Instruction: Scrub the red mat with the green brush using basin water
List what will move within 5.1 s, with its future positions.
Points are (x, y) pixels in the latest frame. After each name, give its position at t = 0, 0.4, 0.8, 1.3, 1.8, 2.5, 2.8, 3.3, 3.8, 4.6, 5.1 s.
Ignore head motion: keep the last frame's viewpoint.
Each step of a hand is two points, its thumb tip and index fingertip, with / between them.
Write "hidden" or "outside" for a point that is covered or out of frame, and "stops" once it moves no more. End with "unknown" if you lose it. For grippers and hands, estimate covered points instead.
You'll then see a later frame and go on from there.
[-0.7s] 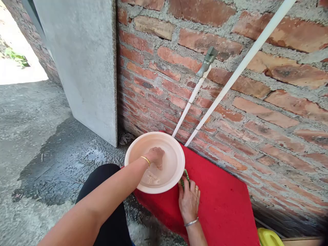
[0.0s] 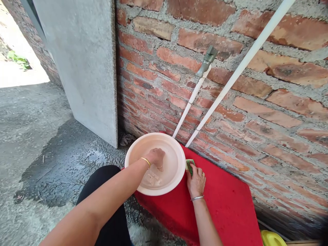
green scrub brush: (190, 167) (185, 177) (176, 198) (190, 166) (182, 186) (215, 224) (195, 212) (233, 225) (228, 223) (227, 217) (230, 194)
right hand: (189, 170)/(191, 165) (181, 182)/(181, 176) (174, 203)/(174, 193) (188, 167)/(190, 163) (179, 191)/(180, 183) (210, 231)/(214, 220) (191, 222)/(194, 210) (229, 230)/(235, 222) (224, 230)/(230, 221) (225, 224)/(230, 215) (230, 196)/(233, 193)

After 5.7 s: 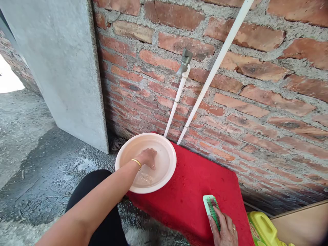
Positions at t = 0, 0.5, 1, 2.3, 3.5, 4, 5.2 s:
green scrub brush: (212, 209) (200, 185) (187, 195) (220, 198) (220, 184) (194, 198) (225, 201)
right hand: (210, 218)/(213, 207) (198, 188)/(201, 184) (188, 203)/(188, 193) (218, 202)/(220, 194) (218, 186)/(223, 182) (193, 207)/(195, 196) (222, 205)/(227, 199)

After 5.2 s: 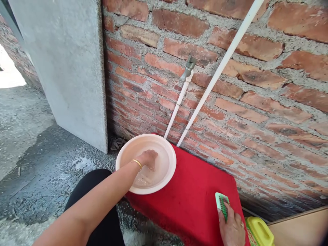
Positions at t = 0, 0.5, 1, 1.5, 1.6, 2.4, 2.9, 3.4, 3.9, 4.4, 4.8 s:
green scrub brush: (223, 205) (207, 191) (219, 206) (188, 200) (185, 197) (216, 200) stops
left hand: (153, 174)/(156, 159) (153, 173)/(155, 159) (153, 173)/(156, 159) (152, 173)/(156, 159) (152, 173)/(156, 159) (153, 174)/(156, 159) (153, 173)/(156, 159) (154, 171)/(156, 159) (157, 166)/(157, 159) stops
right hand: (220, 209)/(225, 202) (206, 195)/(209, 189) (216, 212)/(221, 204) (186, 209)/(188, 199) (184, 206)/(185, 196) (213, 205)/(219, 198) stops

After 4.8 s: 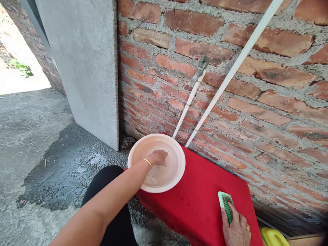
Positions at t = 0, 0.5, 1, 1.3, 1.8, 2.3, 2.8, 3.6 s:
green scrub brush: (227, 206) (216, 209) (182, 195) (205, 201) (184, 191) (189, 167) (202, 165) (225, 180)
right hand: (224, 210)/(230, 203) (212, 214)/(217, 206) (179, 203)/(181, 193) (201, 208)/(205, 198) (182, 197)/(183, 188) (188, 170)/(190, 165) (200, 168)/(204, 164) (223, 182)/(229, 179)

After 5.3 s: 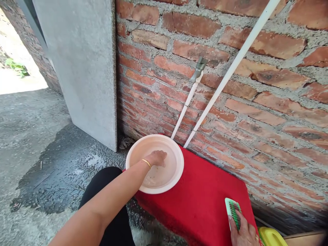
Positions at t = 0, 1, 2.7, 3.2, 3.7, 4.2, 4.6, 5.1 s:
green scrub brush: (234, 213) (179, 193) (227, 216) (181, 192) (237, 205) (232, 212) (186, 207) (187, 186)
right hand: (232, 217)/(237, 205) (176, 198)/(178, 190) (224, 221)/(225, 211) (179, 199)/(179, 189) (235, 207)/(241, 202) (229, 215)/(236, 209) (184, 217)/(186, 204) (185, 193)/(186, 185)

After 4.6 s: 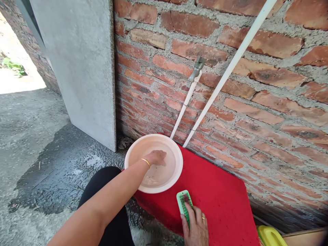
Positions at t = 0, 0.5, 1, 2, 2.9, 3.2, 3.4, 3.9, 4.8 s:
green scrub brush: (186, 206) (186, 185) (231, 197) (189, 198) (216, 190) (215, 192) (216, 198) (206, 209) (191, 202)
right hand: (183, 216)/(185, 203) (184, 192)/(185, 184) (228, 200)/(234, 196) (186, 205)/(188, 196) (214, 193)/(219, 189) (213, 196)/(218, 191) (214, 204)/(219, 198) (202, 216)/(206, 206) (186, 208)/(190, 199)

